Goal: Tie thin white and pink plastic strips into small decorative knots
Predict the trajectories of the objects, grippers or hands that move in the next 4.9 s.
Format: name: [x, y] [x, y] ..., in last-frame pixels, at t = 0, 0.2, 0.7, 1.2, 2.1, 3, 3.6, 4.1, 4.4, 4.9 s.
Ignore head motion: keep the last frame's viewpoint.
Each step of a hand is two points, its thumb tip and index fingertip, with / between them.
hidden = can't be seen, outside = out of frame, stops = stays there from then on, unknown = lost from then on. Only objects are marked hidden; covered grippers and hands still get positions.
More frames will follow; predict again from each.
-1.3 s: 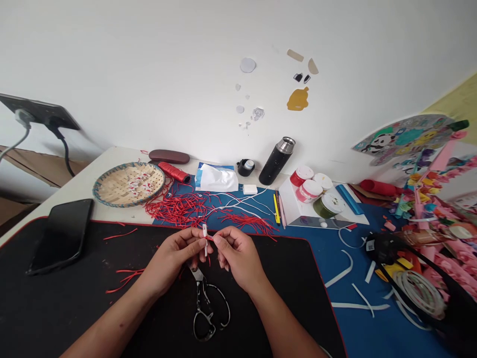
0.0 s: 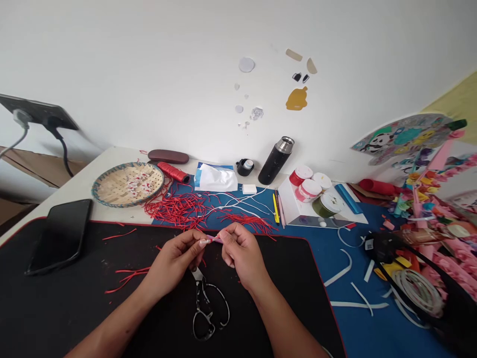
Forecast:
small white strip with red cord knot: [204, 242] [212, 244] [209, 243] [206, 239] [206, 239] [203, 236] [206, 239] [212, 247] stops
left hand: [210, 240]/[210, 247] [213, 247]/[214, 241] [214, 246]/[213, 246] [209, 237]/[207, 245] [208, 235]/[204, 245] [205, 234]/[204, 244] [210, 238]/[210, 246] [215, 250]/[216, 251] [215, 247]/[212, 252] [217, 250]/[214, 258]
right hand: [220, 229]/[224, 239] [220, 229]/[223, 240] [217, 230]/[220, 240] [215, 233]/[218, 242] [214, 233]/[217, 243] [219, 229]/[221, 238] [218, 229]/[216, 235] [216, 233]/[217, 242] [214, 233]/[214, 241] [213, 235]/[212, 242]

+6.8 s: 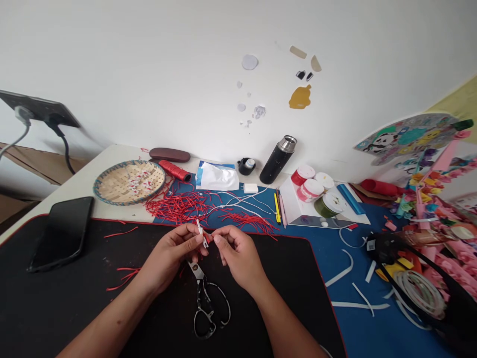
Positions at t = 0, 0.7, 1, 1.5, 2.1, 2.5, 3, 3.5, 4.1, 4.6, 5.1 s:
small white strip with red cord knot: [202, 234] [201, 234] [203, 235] [194, 226] [192, 226] [194, 227] [196, 231] [191, 225] stops
pink curved tweezers: hidden hidden hidden hidden [217, 237] [210, 240] [212, 258] [216, 239] [221, 237] stops
left hand: [208, 237]/[204, 237] [206, 236]/[205, 235] [207, 237]/[207, 235] [197, 227]/[197, 230] [194, 226]/[196, 226] [197, 226]/[199, 229] [200, 232]/[202, 231] [194, 226]/[197, 225] [196, 227]/[199, 228] [194, 225]/[198, 223] [196, 227]/[202, 222]
right hand: [214, 235]/[212, 239] [210, 240]/[208, 245] [209, 242]/[208, 246] [209, 245]/[205, 245] [219, 242]/[217, 237] [214, 242]/[212, 243] [207, 249]/[206, 253] [213, 239]/[211, 236] [216, 233]/[216, 236] [218, 239]/[217, 241] [215, 242]/[214, 239]

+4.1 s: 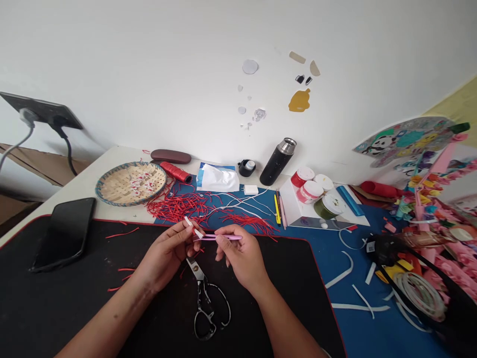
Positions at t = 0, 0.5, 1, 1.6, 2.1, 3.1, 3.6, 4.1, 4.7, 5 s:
small white strip with red cord knot: [194, 228] [192, 226] [194, 227] [200, 233] [202, 235] [202, 235] [202, 235] [205, 243] [205, 250] [200, 244]
pink curved tweezers: [221, 238] [224, 242] [224, 240] [227, 246] [226, 249] [225, 254] [226, 247] [226, 241] [223, 243] [220, 239]
left hand: [197, 228]/[200, 229] [195, 226]/[199, 224] [197, 227]/[203, 223] [203, 233]/[206, 233] [205, 236]/[208, 237] [205, 236]/[208, 238] [206, 237]/[208, 239] [210, 245]/[208, 253] [209, 261]/[209, 261] [208, 254]/[208, 250]
right hand: [217, 234]/[216, 236] [219, 240]/[218, 242] [215, 243]/[215, 240] [212, 246]/[211, 242] [210, 249]/[207, 246] [208, 253]/[204, 250] [210, 248]/[207, 252] [210, 244]/[217, 254] [212, 243]/[211, 255] [212, 237]/[215, 254]

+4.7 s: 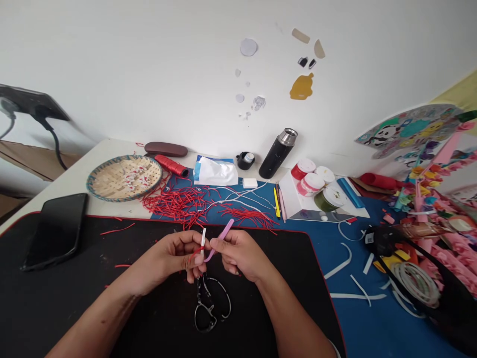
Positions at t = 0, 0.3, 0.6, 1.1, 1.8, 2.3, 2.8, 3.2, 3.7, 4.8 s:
small white strip with red cord knot: [203, 246] [197, 239] [193, 234] [192, 231] [193, 231] [194, 235] [192, 239] [193, 241] [189, 230] [198, 235]
pink curved tweezers: [221, 238] [219, 234] [212, 232] [205, 242] [205, 247] [210, 273] [212, 273] [213, 278] [211, 250] [215, 246]
left hand: [208, 257]/[208, 256] [206, 249]/[206, 245] [200, 241]/[202, 238] [198, 239]/[200, 235] [199, 233]/[200, 235] [199, 239]/[201, 243] [199, 250]/[204, 242] [198, 247]/[203, 246] [196, 235]/[199, 236] [204, 236]/[203, 247]
right hand: [210, 239]/[210, 250] [210, 232]/[214, 249] [215, 233]/[214, 233] [206, 244]/[198, 248] [204, 253]/[204, 265] [196, 259]/[201, 277] [197, 255]/[202, 274] [197, 254]/[200, 279] [204, 248]/[199, 243] [209, 245]/[199, 246]

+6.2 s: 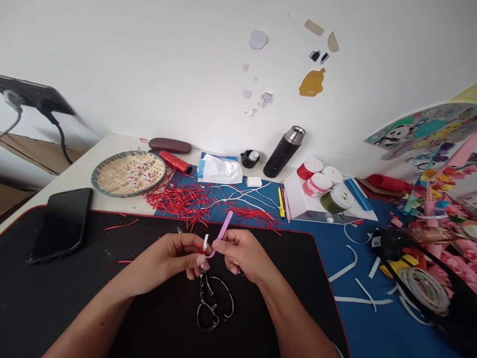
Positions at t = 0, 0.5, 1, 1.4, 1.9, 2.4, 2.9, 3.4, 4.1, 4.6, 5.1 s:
small white strip with red cord knot: [204, 252] [202, 249] [198, 238] [189, 223] [186, 220] [199, 230] [205, 236] stops
pink curved tweezers: [221, 234] [220, 232] [231, 225] [231, 227] [216, 242] stops
left hand: [210, 258]/[211, 262] [209, 253]/[208, 262] [206, 239]/[207, 245] [195, 224]/[198, 224] [192, 220]/[195, 218] [207, 232]/[202, 235] [214, 241]/[206, 241] [214, 241]/[206, 242] [216, 243]/[208, 242] [214, 241]/[209, 240] [213, 241]/[209, 240]
right hand: [210, 241]/[217, 250] [212, 238]/[214, 249] [221, 226]/[224, 238] [224, 228]/[218, 223] [223, 242]/[210, 229] [217, 235]/[213, 234] [212, 241]/[210, 242] [212, 242]/[208, 244] [213, 243]/[210, 246] stops

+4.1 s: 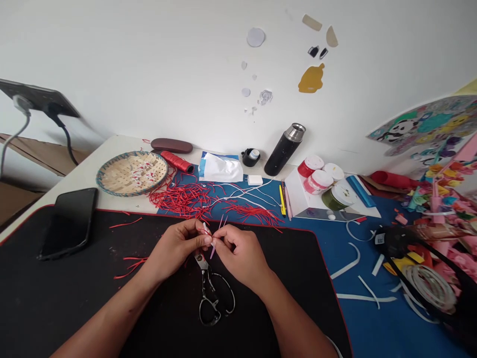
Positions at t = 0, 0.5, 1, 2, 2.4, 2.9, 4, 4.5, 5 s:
left hand: [217, 240]/[209, 239] [214, 238]/[210, 237] [213, 238]/[210, 237] [213, 236]/[206, 236] [207, 232]/[207, 230] [211, 232]/[206, 236] [213, 237]/[209, 240] [208, 231]/[205, 235] [209, 230]/[207, 237]

